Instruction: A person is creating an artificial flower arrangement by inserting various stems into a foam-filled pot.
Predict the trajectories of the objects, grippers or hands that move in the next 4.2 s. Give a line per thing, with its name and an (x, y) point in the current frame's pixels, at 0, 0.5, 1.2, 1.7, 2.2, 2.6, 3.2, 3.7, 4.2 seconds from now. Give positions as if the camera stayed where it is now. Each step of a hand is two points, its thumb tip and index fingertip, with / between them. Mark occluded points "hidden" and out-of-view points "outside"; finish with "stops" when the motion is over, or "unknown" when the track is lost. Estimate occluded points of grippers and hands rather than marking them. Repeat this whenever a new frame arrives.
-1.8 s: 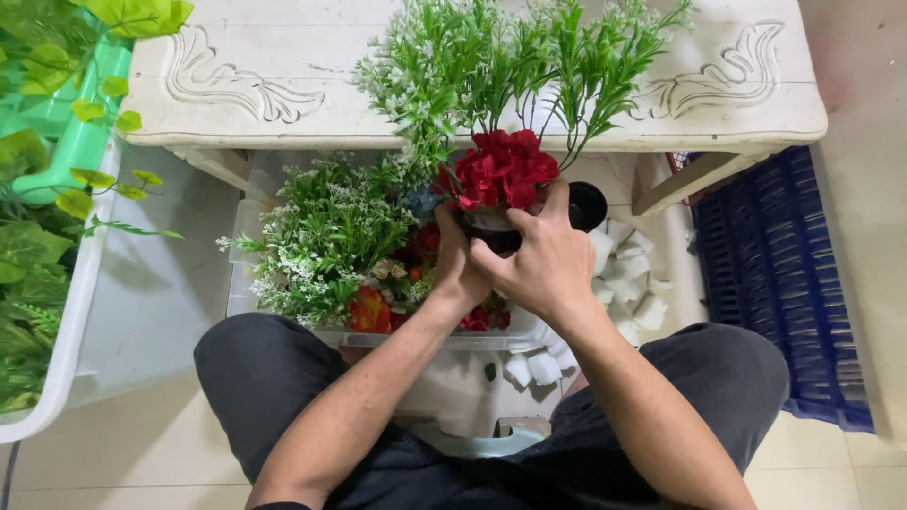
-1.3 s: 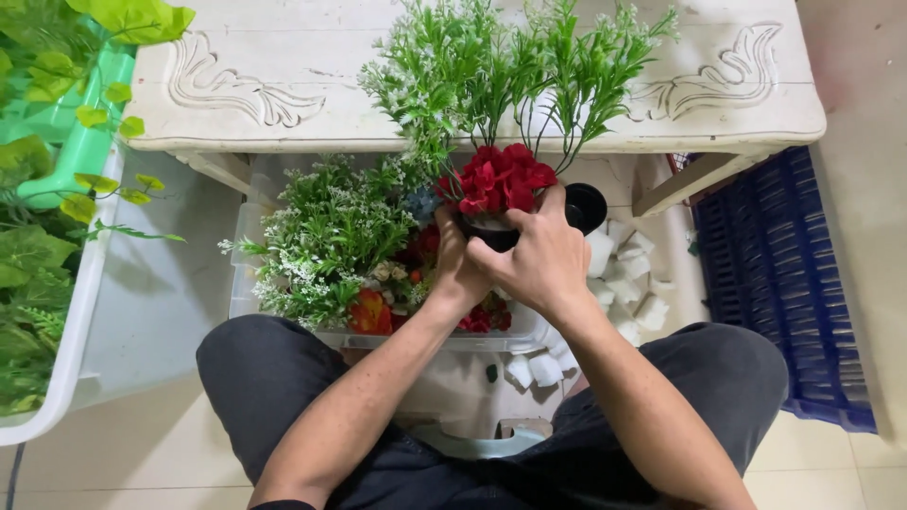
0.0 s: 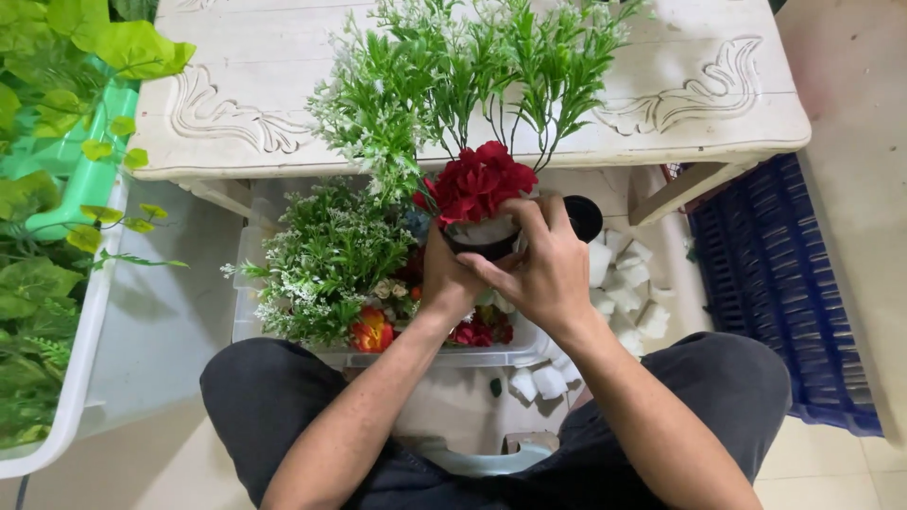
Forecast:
black pot with red flowers and greenery: (482, 186) (480, 175) (502, 184) (482, 191) (484, 199) (481, 198) stops
left hand: (506, 255)/(477, 216) (508, 254)/(465, 198) (513, 261)/(450, 195) (504, 257)/(485, 196) (513, 250)/(486, 209) (505, 250)/(481, 220) (500, 242)/(455, 199) (508, 260)/(470, 217) (506, 254)/(465, 208)
right hand: (467, 253)/(503, 212) (469, 243)/(511, 197) (501, 251)/(524, 180) (530, 240)/(557, 183) (511, 225)/(506, 202) (517, 230)/(518, 226) (498, 241)/(493, 259) (502, 255)/(506, 195) (492, 269)/(504, 238)

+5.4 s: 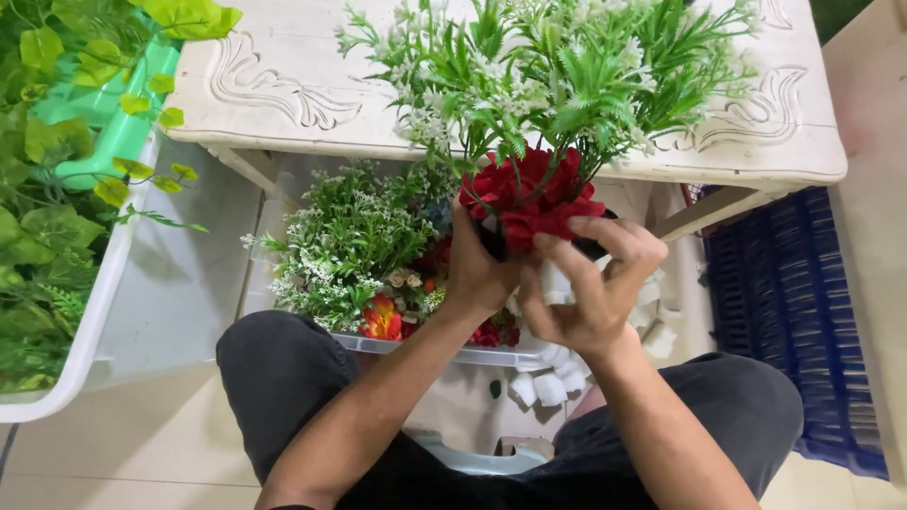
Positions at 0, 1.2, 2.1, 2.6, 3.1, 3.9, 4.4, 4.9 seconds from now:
black pot with red flowers and greenery: (527, 191) (525, 210) (521, 214) (520, 216) (517, 209) (512, 198) (537, 195) (541, 201)
left hand: (548, 251)/(494, 186) (544, 280)/(531, 229) (543, 279)/(527, 237) (543, 245)/(512, 210) (544, 259)/(514, 214) (531, 264)/(521, 199) (556, 257)/(490, 191) (541, 256)/(487, 193)
right hand: (519, 268)/(534, 239) (559, 255)/(563, 216) (557, 270)/(550, 221) (526, 274)/(534, 249) (557, 255)/(564, 211) (569, 256)/(585, 208) (528, 271)/(547, 223) (521, 244)/(514, 253)

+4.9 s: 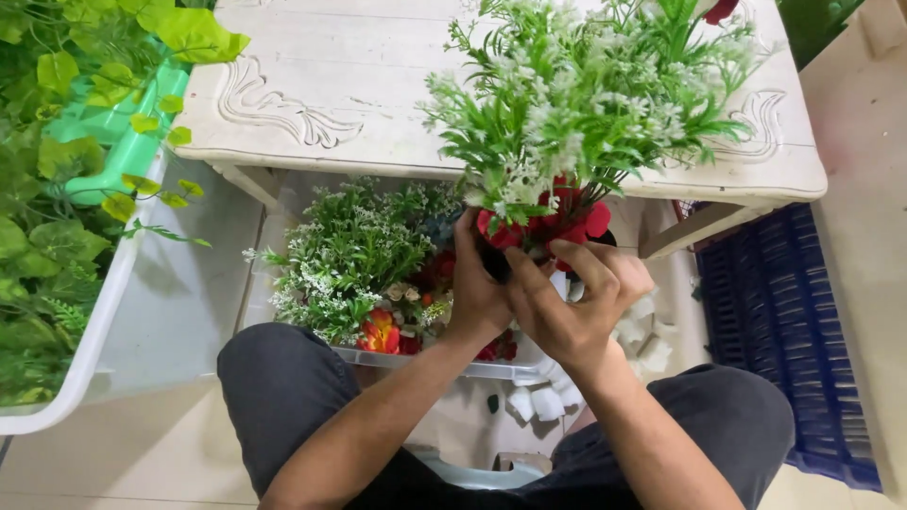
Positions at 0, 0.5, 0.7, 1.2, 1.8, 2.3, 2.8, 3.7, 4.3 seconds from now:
black pot with red flowers and greenery: (540, 213) (540, 215) (534, 216) (523, 204) (529, 209) (531, 209) (534, 213) (514, 213) (514, 214)
left hand: (540, 265)/(488, 205) (532, 262)/(483, 207) (512, 247)/(480, 201) (522, 253)/(453, 191) (523, 256)/(481, 213) (519, 271)/(479, 206) (546, 262)/(498, 210) (539, 276)/(517, 228) (534, 280)/(521, 239)
right hand: (521, 253)/(514, 261) (514, 253)/(511, 264) (493, 271)/(494, 280) (526, 261)/(516, 276) (519, 253)/(535, 258) (507, 271)/(512, 282) (557, 248)/(562, 257) (580, 252)/(591, 234) (567, 260)/(571, 239)

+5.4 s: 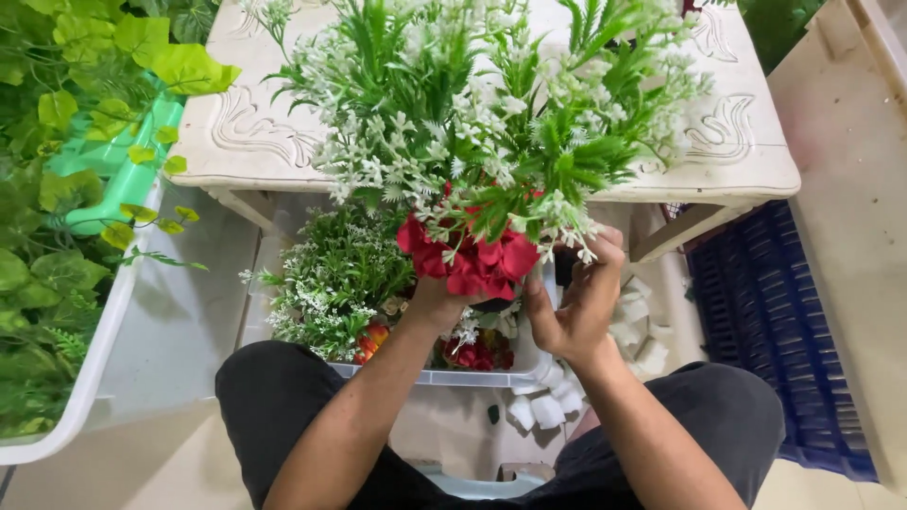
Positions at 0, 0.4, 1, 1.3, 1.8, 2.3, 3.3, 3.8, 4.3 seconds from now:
black pot with red flowers and greenery: (472, 241) (488, 238) (493, 227) (502, 206) (493, 207) (466, 199) (471, 200) (476, 201) (466, 201)
cream rose: hidden hidden hidden hidden hidden hidden hidden (449, 326) (485, 302)
left hand: (481, 281)/(472, 270) (484, 276)/(477, 260) (499, 275)/(493, 243) (473, 265)/(480, 258) (490, 245)/(476, 221) (463, 237)/(450, 203) (458, 241)/(454, 201) (465, 248)/(457, 207) (453, 238)/(452, 206)
right hand: (525, 282)/(565, 238) (491, 293)/(512, 236) (489, 282)/(554, 229) (468, 287)/(546, 237) (465, 285)/(539, 234) (507, 262)/(512, 261) (474, 291)/(511, 252) (461, 329)/(460, 323) (487, 294)/(492, 258)

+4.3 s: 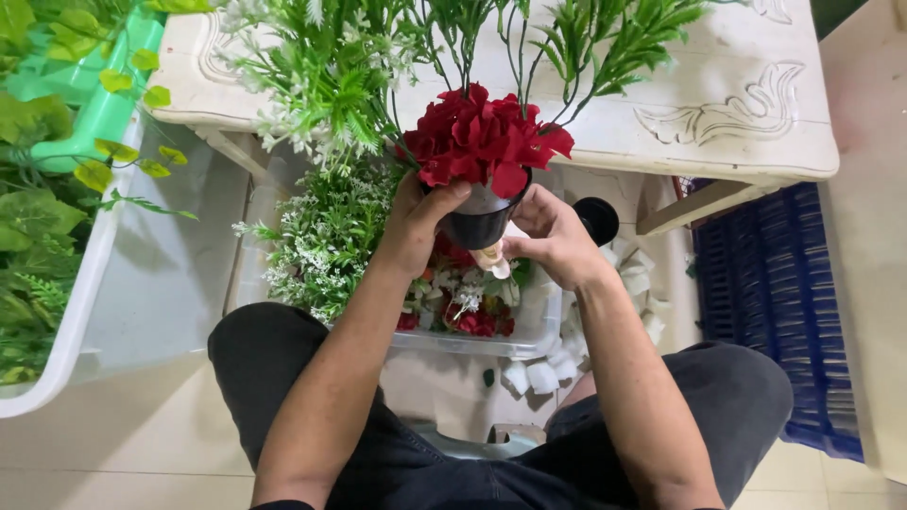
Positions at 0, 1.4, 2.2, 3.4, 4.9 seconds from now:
black pot with red flowers and greenery: (482, 143) (504, 148) (514, 148) (515, 148) (516, 155)
cream rose: (492, 258) (545, 227) (548, 219) (527, 203) (509, 212)
left hand: (465, 183)/(466, 149) (511, 249)/(508, 164) (527, 253)/(520, 185) (541, 252)/(519, 201) (526, 254)/(508, 195)
right hand: (495, 249)/(503, 211) (536, 255)/(567, 224) (534, 227)/(550, 220) (555, 210)/(535, 212) (527, 235)/(520, 232)

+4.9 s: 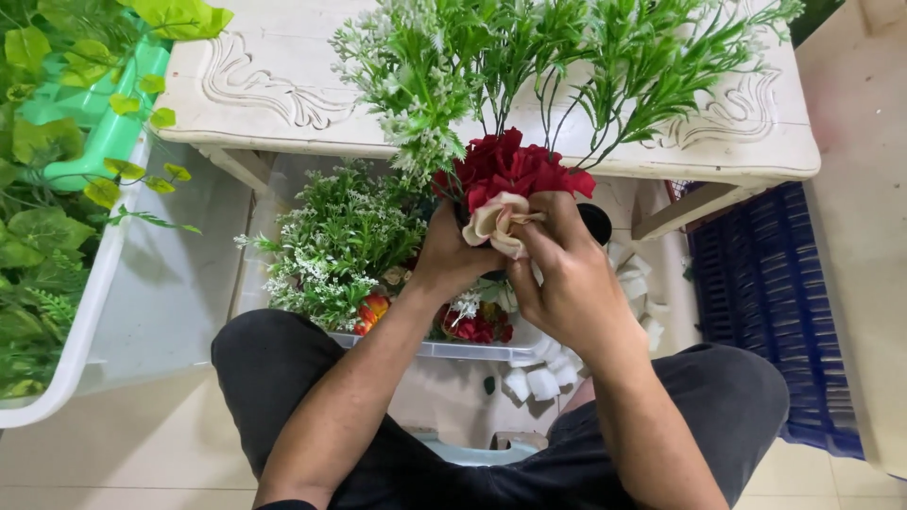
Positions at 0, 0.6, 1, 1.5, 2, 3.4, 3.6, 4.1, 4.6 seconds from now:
cream rose: (500, 224) (499, 213) (489, 218) (496, 236) (485, 230) (492, 237) (492, 238) (493, 239) (507, 253)
left hand: (519, 263)/(501, 207) (506, 253)/(501, 201) (518, 259)/(499, 197) (490, 262)/(473, 225) (489, 263)/(489, 216) (495, 270)/(503, 217) (497, 267)/(502, 220) (499, 246)/(503, 223) (504, 281)/(498, 209)
right hand: (519, 245)/(512, 242) (542, 248)/(548, 207) (551, 225)/(537, 221) (570, 208)/(555, 198) (581, 220)/(576, 219) (589, 197)/(596, 183) (574, 209)/(571, 211) (593, 206)/(597, 205) (603, 233)/(558, 212)

